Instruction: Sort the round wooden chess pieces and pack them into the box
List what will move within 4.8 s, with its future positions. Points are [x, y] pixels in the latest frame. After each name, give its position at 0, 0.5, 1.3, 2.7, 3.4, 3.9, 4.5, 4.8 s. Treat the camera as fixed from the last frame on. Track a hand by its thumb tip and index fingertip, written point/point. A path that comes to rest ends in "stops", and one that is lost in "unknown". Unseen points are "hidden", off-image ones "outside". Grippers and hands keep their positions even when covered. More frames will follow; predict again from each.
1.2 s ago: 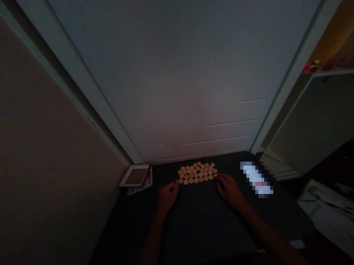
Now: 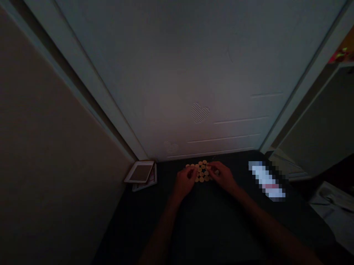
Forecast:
round wooden chess piece: [208, 168] [207, 167] [205, 174] stops
left hand: [196, 170]/[197, 173] [198, 174]/[200, 174] [202, 178]/[206, 173] [202, 178]/[205, 173] stops
right hand: [210, 170]/[207, 166] [210, 172]/[207, 167] [207, 178]/[204, 171] stops

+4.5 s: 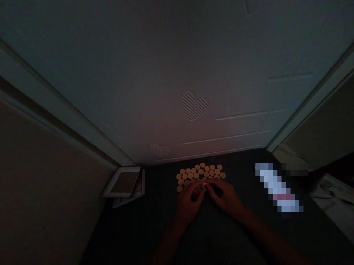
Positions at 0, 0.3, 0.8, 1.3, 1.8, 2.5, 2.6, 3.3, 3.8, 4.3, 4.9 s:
round wooden chess piece: [205, 185] [206, 185] [205, 185] [206, 184] [206, 183] [201, 189] [201, 189] [205, 190] [205, 190] [204, 188] [219, 175]
right hand: [209, 189]/[204, 183] [210, 190]/[204, 183] [209, 192]/[206, 183] [208, 191]/[206, 182] [207, 189]/[205, 181] [206, 195]/[201, 189] [206, 195]/[201, 189] [205, 196]/[200, 187] [205, 196]/[201, 188] [207, 193]/[203, 189] [219, 176]/[216, 174]

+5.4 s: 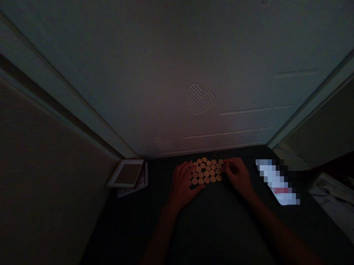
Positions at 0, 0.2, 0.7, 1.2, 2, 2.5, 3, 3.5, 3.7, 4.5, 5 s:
round wooden chess piece: [225, 166] [227, 164] [232, 181] [231, 182] [232, 182] [232, 182] [232, 182] [232, 182] [232, 182] [234, 185] [234, 184]
round wooden chess piece: [224, 170] [224, 170] [224, 170] [224, 170] [224, 169] [227, 169] [216, 181] [208, 183] [206, 181] [208, 181] [211, 187]
left hand: [203, 186]/[197, 167] [201, 186]/[193, 165] [196, 179]/[190, 163] [197, 178]/[191, 164] [196, 178]/[193, 167] [204, 183]/[202, 172] [215, 192]/[212, 179] [211, 186]/[211, 183] [210, 183]/[212, 182] [210, 184]/[210, 180] [215, 189]/[216, 186]
right hand: [225, 166]/[224, 162] [228, 163]/[226, 162] [233, 182]/[231, 179] [231, 181]/[234, 183] [224, 171]/[226, 170] [226, 170]/[226, 167] [218, 182]/[215, 178] [219, 185]/[215, 183] [232, 171]/[228, 169] [233, 183]/[232, 184] [232, 178]/[232, 180]

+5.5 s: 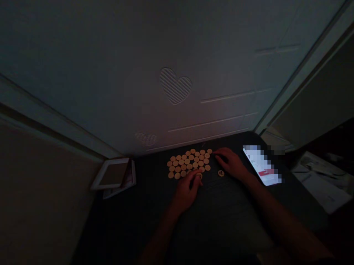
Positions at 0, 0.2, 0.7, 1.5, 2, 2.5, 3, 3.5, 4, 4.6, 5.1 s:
round wooden chess piece: [199, 175] [198, 175] [200, 179] [199, 177] [199, 176] [203, 182] [206, 183] [205, 185] [208, 178] [215, 176] [215, 174]
round wooden chess piece: [210, 151] [210, 151] [211, 151] [215, 153] stops
left hand: [199, 177]/[202, 172] [200, 179]/[202, 170] [202, 180]/[203, 177] [201, 179]/[204, 176] [201, 181]/[202, 171] [204, 182]/[207, 178] [208, 186]/[211, 183] [204, 189]/[206, 184] [207, 187]/[211, 181] [212, 191]/[218, 180] [213, 189]/[217, 176]

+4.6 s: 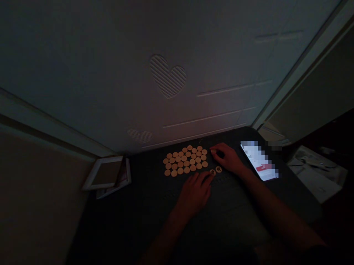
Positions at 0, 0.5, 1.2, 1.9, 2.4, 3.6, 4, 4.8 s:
round wooden chess piece: [212, 152] [213, 151] [213, 152] [213, 151] [211, 155] [200, 170] stops
left hand: [209, 188]/[215, 176] [210, 186]/[215, 173] [218, 186]/[223, 172] [215, 186]/[219, 174] [202, 175]/[203, 170] [201, 173]/[200, 169] stops
right hand: [213, 154]/[210, 150] [213, 153]/[210, 150] [213, 153]/[210, 150] [213, 154]/[210, 150] [212, 157]/[210, 153] [204, 173]/[201, 169] [203, 177]/[200, 169] [204, 176]/[197, 166]

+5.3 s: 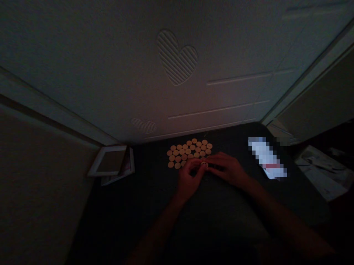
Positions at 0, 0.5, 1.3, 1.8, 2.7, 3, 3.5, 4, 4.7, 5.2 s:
round wooden chess piece: [204, 164] [204, 165] [208, 167] [210, 172] stops
round wooden chess piece: [190, 163] [190, 163] [190, 163] [190, 163] [190, 163] [190, 163] [190, 163] [190, 163] [191, 164] [194, 182]
left hand: [205, 166]/[202, 163] [205, 166]/[202, 164] [208, 170]/[210, 165] [211, 174]/[213, 172] [211, 177]/[212, 171] [212, 175]/[212, 170] [212, 175]/[213, 168] [210, 177]/[213, 171] [194, 169]/[195, 161] [195, 186]/[198, 181]
right hand: [209, 170]/[202, 161] [208, 172]/[202, 162] [217, 164]/[217, 162] [218, 166]/[218, 164] [218, 166]/[218, 165] [218, 166]/[218, 166] [218, 162]/[218, 164] [219, 154]/[216, 153] [221, 151]/[219, 151] [230, 152]/[227, 151]

